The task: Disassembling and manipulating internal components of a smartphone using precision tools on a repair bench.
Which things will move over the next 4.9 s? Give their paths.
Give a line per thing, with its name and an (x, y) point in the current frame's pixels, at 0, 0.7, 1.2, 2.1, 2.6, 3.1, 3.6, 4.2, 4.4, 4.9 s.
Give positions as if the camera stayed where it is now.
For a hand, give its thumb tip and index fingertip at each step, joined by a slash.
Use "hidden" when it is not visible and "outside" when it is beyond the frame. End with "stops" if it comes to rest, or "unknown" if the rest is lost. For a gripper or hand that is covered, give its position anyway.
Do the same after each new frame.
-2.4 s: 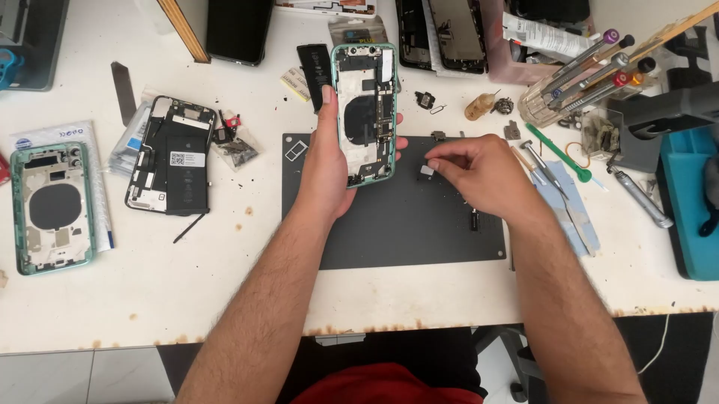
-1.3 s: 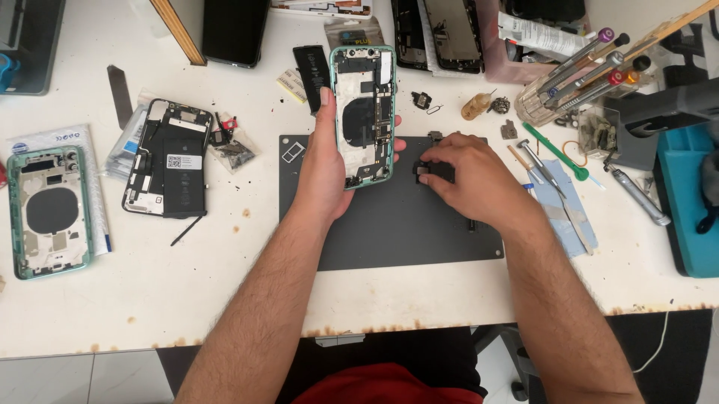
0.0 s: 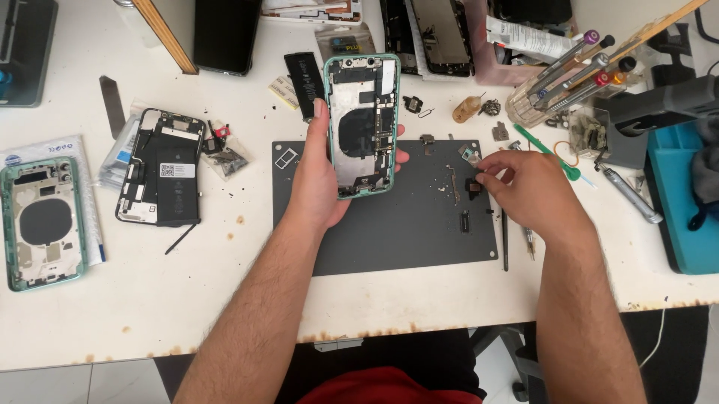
green phone housing with logic board: (363, 126) (362, 125) (368, 128) (369, 138) (377, 146) (376, 147) (383, 153) stops
blue-capped precision screwdriver: (529, 237) (529, 237) (529, 237) (533, 217) (533, 172) (419, 165) (403, 172) (397, 174) stops
left hand: (321, 102)/(382, 102) (320, 105)/(385, 107) (322, 109)/(395, 113) (337, 115)/(386, 111) (343, 130)/(400, 122) (351, 109)/(394, 110) (356, 118)/(400, 127) (347, 120)/(389, 138) (347, 121)/(392, 138) (350, 120)/(397, 132)
right hand: (484, 178)/(479, 175) (384, 197)/(383, 189) (375, 204)/(377, 197) (528, 207)/(537, 218) (525, 186)/(534, 161) (402, 187)/(439, 131) (396, 185)/(415, 150) (391, 185)/(407, 152) (389, 184)/(404, 152) (381, 187)/(397, 152)

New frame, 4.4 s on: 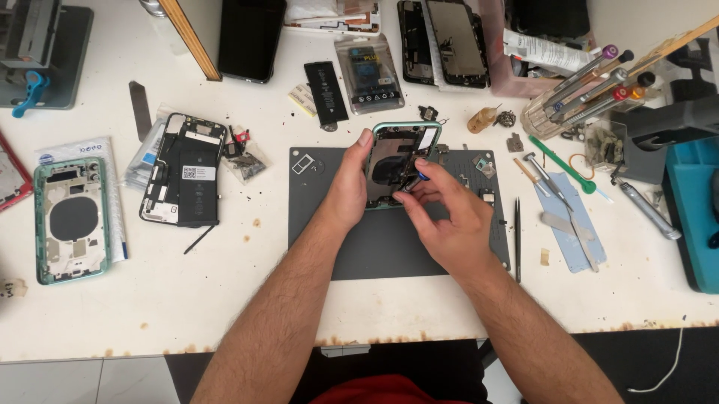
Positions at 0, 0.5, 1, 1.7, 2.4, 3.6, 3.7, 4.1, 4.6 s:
left hand: (364, 129)/(407, 147) (368, 128)/(412, 142) (371, 131)/(413, 134) (361, 132)/(395, 136) (354, 136)/(381, 135) (364, 133)/(398, 136) stops
right hand: (403, 192)/(419, 161) (395, 195)/(413, 161) (401, 192)/(403, 172) (417, 187)/(420, 169) (414, 186)/(421, 167) (415, 185)/(412, 163) (404, 191)/(406, 173) (402, 194)/(411, 169) (415, 186)/(415, 163)

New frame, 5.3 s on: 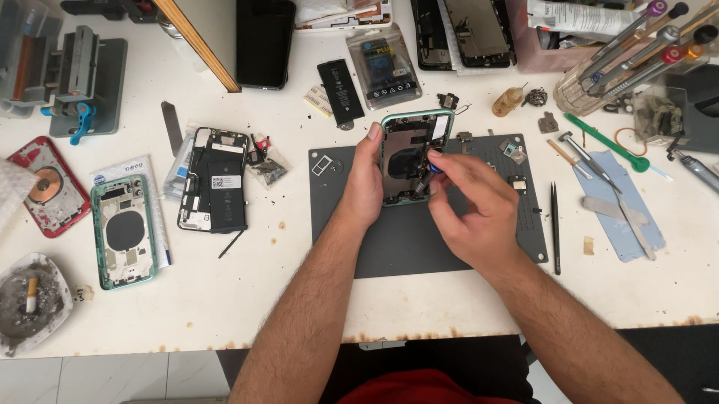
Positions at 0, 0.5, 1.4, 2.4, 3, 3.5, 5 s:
blue-capped precision screwdriver: (427, 177) (426, 176) (434, 174) (539, 140) (499, 158) (487, 168) (519, 155)
left hand: (380, 122)/(421, 122) (380, 124)/(420, 125) (393, 115)/(412, 106) (374, 118)/(430, 125) (379, 127)/(430, 125) (380, 122)/(431, 123) (379, 119)/(432, 120)
right hand: (435, 181)/(432, 156) (421, 185)/(425, 156) (430, 182)/(440, 157) (530, 148)/(539, 130) (504, 156)/(499, 143) (489, 173)/(486, 159) (516, 160)/(523, 141)

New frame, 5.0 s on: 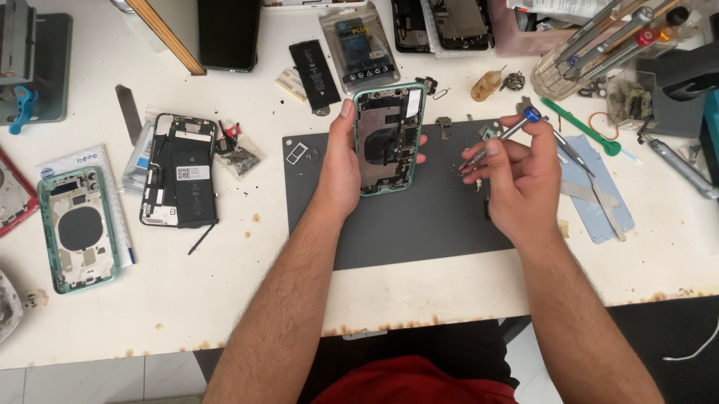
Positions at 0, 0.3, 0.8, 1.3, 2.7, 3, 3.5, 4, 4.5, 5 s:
blue-capped precision screwdriver: (499, 139) (467, 154) (414, 160) (405, 163) (399, 168) (404, 162) (395, 168) (401, 163) stops
left hand: (353, 101)/(410, 103) (358, 116)/(411, 112) (358, 116)/(408, 109) (360, 112)/(414, 124) (355, 118)/(404, 134) (353, 118)/(401, 136) (355, 120)/(397, 137) (360, 118)/(404, 120) (359, 114)/(408, 119) (362, 114)/(410, 113)
right hand: (495, 144)/(502, 124) (455, 164)/(459, 139) (405, 176)/(428, 129) (397, 173)/(409, 139) (394, 171)/(396, 145) (399, 164)/(399, 140) (397, 170)/(387, 153) (401, 169)/(393, 148) (398, 170)/(394, 148) (407, 169)/(395, 150)

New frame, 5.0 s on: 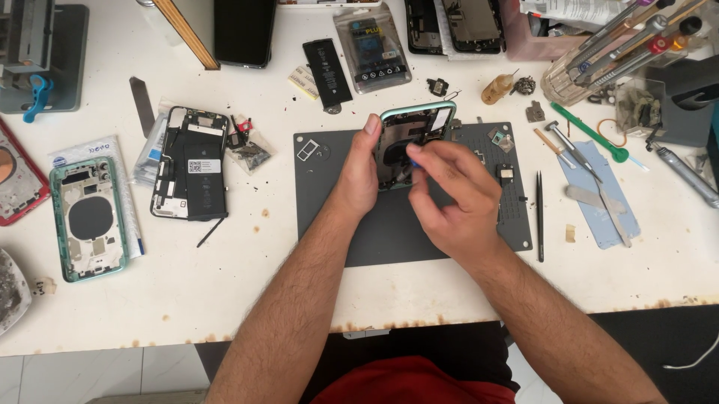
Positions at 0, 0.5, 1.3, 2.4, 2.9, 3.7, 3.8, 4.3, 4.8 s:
blue-capped precision screwdriver: (413, 165) (409, 167) (411, 166) (412, 164) (412, 163) (410, 166) (413, 165) (507, 134) (492, 132)
right hand: (419, 169)/(409, 149) (403, 175)/(405, 148) (404, 174)/(412, 147) (407, 168)/(407, 147) (410, 168)/(407, 143) (404, 173)/(408, 145) (405, 172)/(411, 144) (488, 145)/(548, 89) (489, 137)/(487, 123)

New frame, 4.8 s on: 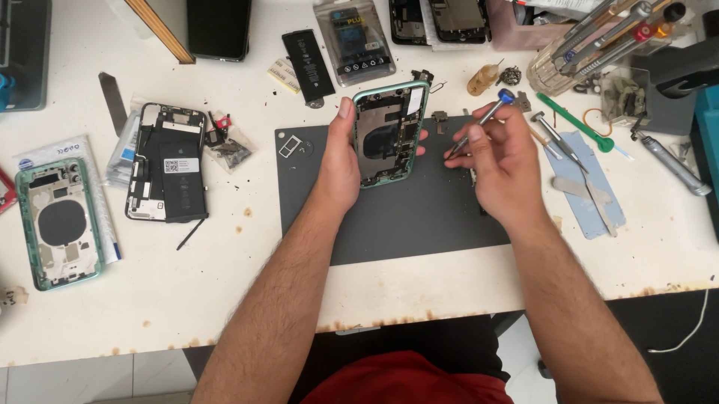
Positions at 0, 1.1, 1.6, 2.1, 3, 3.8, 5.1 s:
blue-capped precision screwdriver: (479, 125) (474, 129) (534, 106) (648, 53) (647, 68) (681, 66) (620, 48)
left hand: (352, 115)/(406, 107) (352, 112)/(406, 102) (350, 110)/(406, 104) (346, 97)/(407, 109) stops
right hand: (476, 130)/(474, 116) (473, 132)/(470, 121) (533, 109)/(534, 91) (639, 53)/(640, 48) (639, 65)/(638, 59) (680, 62)/(680, 57) (607, 62)/(617, 68)

